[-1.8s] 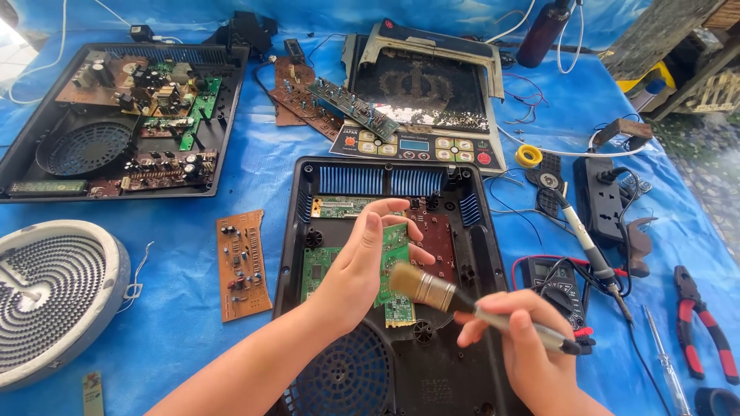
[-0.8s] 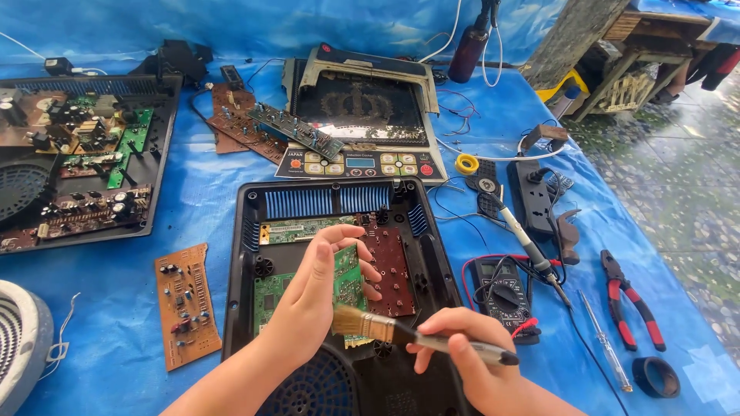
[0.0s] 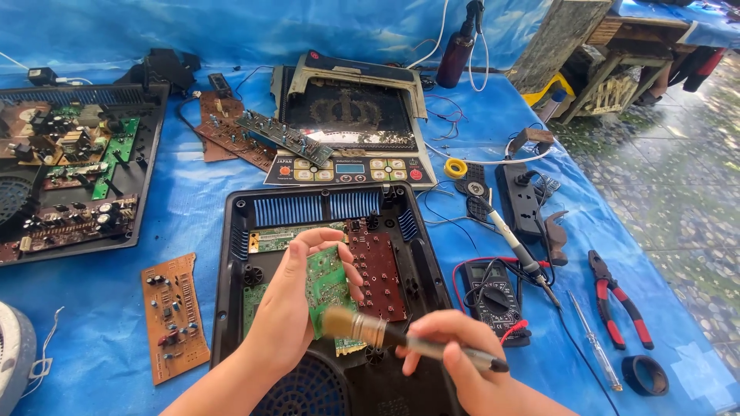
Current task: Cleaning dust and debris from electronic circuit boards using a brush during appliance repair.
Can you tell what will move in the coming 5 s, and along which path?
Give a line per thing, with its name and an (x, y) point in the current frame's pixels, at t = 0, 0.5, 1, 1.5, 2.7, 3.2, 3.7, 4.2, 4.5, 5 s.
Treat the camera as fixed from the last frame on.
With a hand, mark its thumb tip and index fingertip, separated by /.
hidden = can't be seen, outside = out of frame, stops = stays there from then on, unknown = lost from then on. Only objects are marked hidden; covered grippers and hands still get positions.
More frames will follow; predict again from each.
paintbrush with black handle: (409, 343) (417, 338) (406, 339) (398, 353) (412, 320) (416, 325) (416, 335) (418, 340) (448, 342) (395, 304)
small green and yellow circuit board: (327, 289) (317, 280) (319, 280) (322, 281) (343, 298) (347, 305) (337, 295) (326, 290) (327, 288) (352, 288)
left hand: (298, 239)/(343, 240) (283, 231)/(330, 233) (284, 231)/(338, 228) (282, 231)/(335, 230) (324, 254)/(374, 258) (331, 255)/(382, 266) (307, 253)/(364, 249) (294, 239)/(351, 240) (303, 236)/(346, 242) (342, 249)/(353, 249)
right hand: (449, 339)/(410, 329) (444, 342)/(415, 331) (426, 356)/(400, 352) (430, 367)/(396, 361) (442, 333)/(411, 325) (451, 334)/(413, 327) (455, 334)/(418, 339) (450, 341)/(415, 342) (489, 341)/(456, 361) (358, 317)/(356, 277)

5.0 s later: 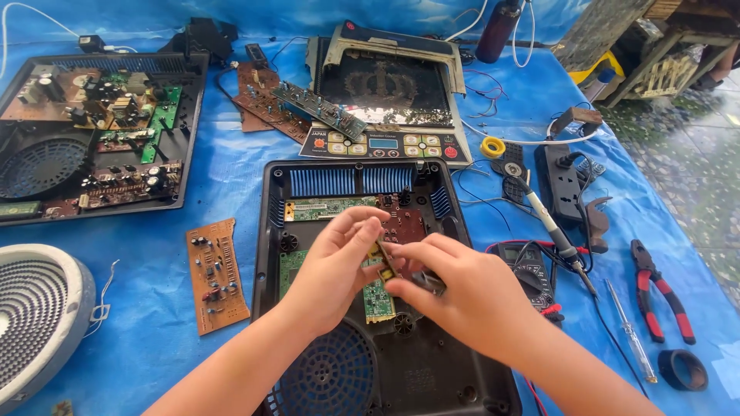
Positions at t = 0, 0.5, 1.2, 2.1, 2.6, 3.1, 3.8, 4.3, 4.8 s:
paintbrush with black handle: (428, 278) (428, 210) (448, 235) (389, 211) (388, 215) (389, 215) (388, 217) (390, 217) (383, 238)
small green and yellow circuit board: (385, 260) (380, 233) (367, 230) (319, 230) (321, 232) (330, 232) (334, 237) (334, 235) (327, 232)
left hand: (377, 222)/(388, 222) (348, 216)/(364, 206) (340, 216)/(356, 207) (258, 185)/(275, 175) (276, 186)/(297, 184) (301, 208)/(318, 212) (312, 214)/(317, 229) (318, 216)/(319, 225) (295, 206)/(318, 213)
right hand: (391, 288)/(390, 250) (406, 212)/(392, 222) (398, 242)/(394, 228) (347, 226)/(344, 220) (346, 228)/(342, 220) (347, 229)/(344, 221) (348, 229)/(345, 223) (348, 228)/(346, 221) (340, 270)/(350, 258)

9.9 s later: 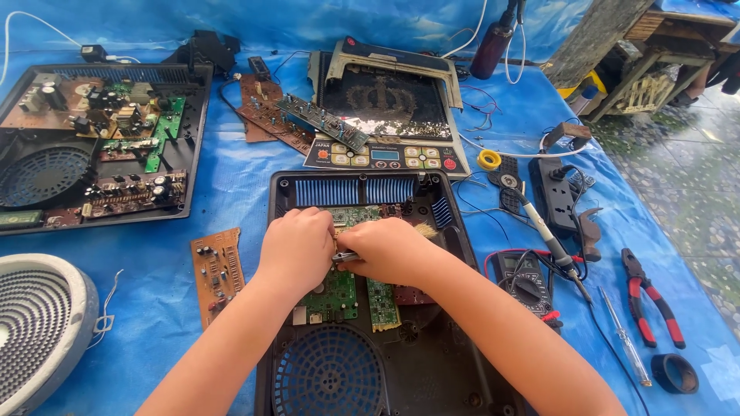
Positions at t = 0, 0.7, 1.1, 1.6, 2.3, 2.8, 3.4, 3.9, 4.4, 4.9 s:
paintbrush with black handle: (386, 244) (385, 243) (386, 243) (386, 243) (386, 243) (387, 245) (453, 257) (477, 294) stops
left hand: (326, 229)/(327, 239) (327, 231)/(326, 239) (326, 232)/(325, 241) (326, 230)/(327, 240) (326, 230)/(326, 241) (326, 230)/(328, 239) (323, 229)/(325, 240) (321, 232)/(335, 233) (227, 235)/(198, 215) (239, 274)/(197, 272)
right hand: (345, 268)/(348, 256) (344, 266)/(349, 256) (345, 267)/(348, 255) (346, 268)/(351, 257) (344, 267)/(352, 257) (345, 268)/(352, 256) (409, 243)/(404, 232) (441, 277)/(439, 274) (441, 286)/(440, 279) (442, 286)/(440, 280)

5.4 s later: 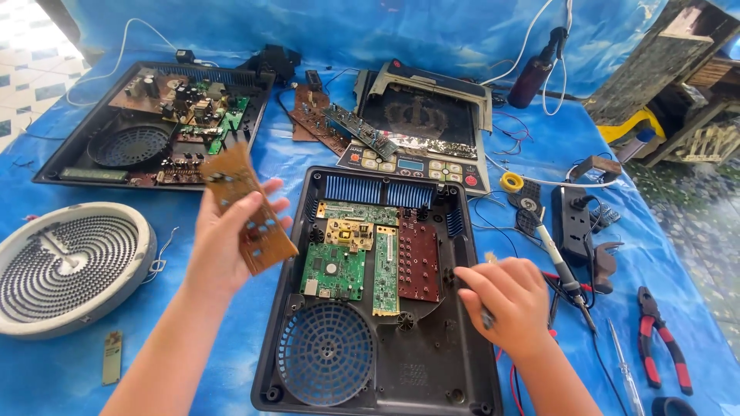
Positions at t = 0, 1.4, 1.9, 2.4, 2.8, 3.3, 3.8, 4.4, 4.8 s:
paintbrush with black handle: (489, 295) (438, 302) (443, 310) (443, 308) (440, 300) (440, 293) (440, 297) stops
long orange-brown circuit board: (247, 209) (372, 267) (368, 263) stops
left hand: (260, 197)/(248, 169) (361, 230)/(403, 240) (351, 224)/(394, 230) (350, 224)/(394, 231) (349, 223)/(394, 228) (346, 220)/(395, 233) (344, 219)/(389, 226) stops
right hand: (460, 292)/(459, 277) (466, 321)/(435, 310) (478, 310)/(442, 323) (484, 303)/(442, 318) (482, 306)/(439, 308) (475, 308)/(436, 306) (477, 309)/(437, 307) (478, 318)/(436, 315) (478, 320)/(437, 315)

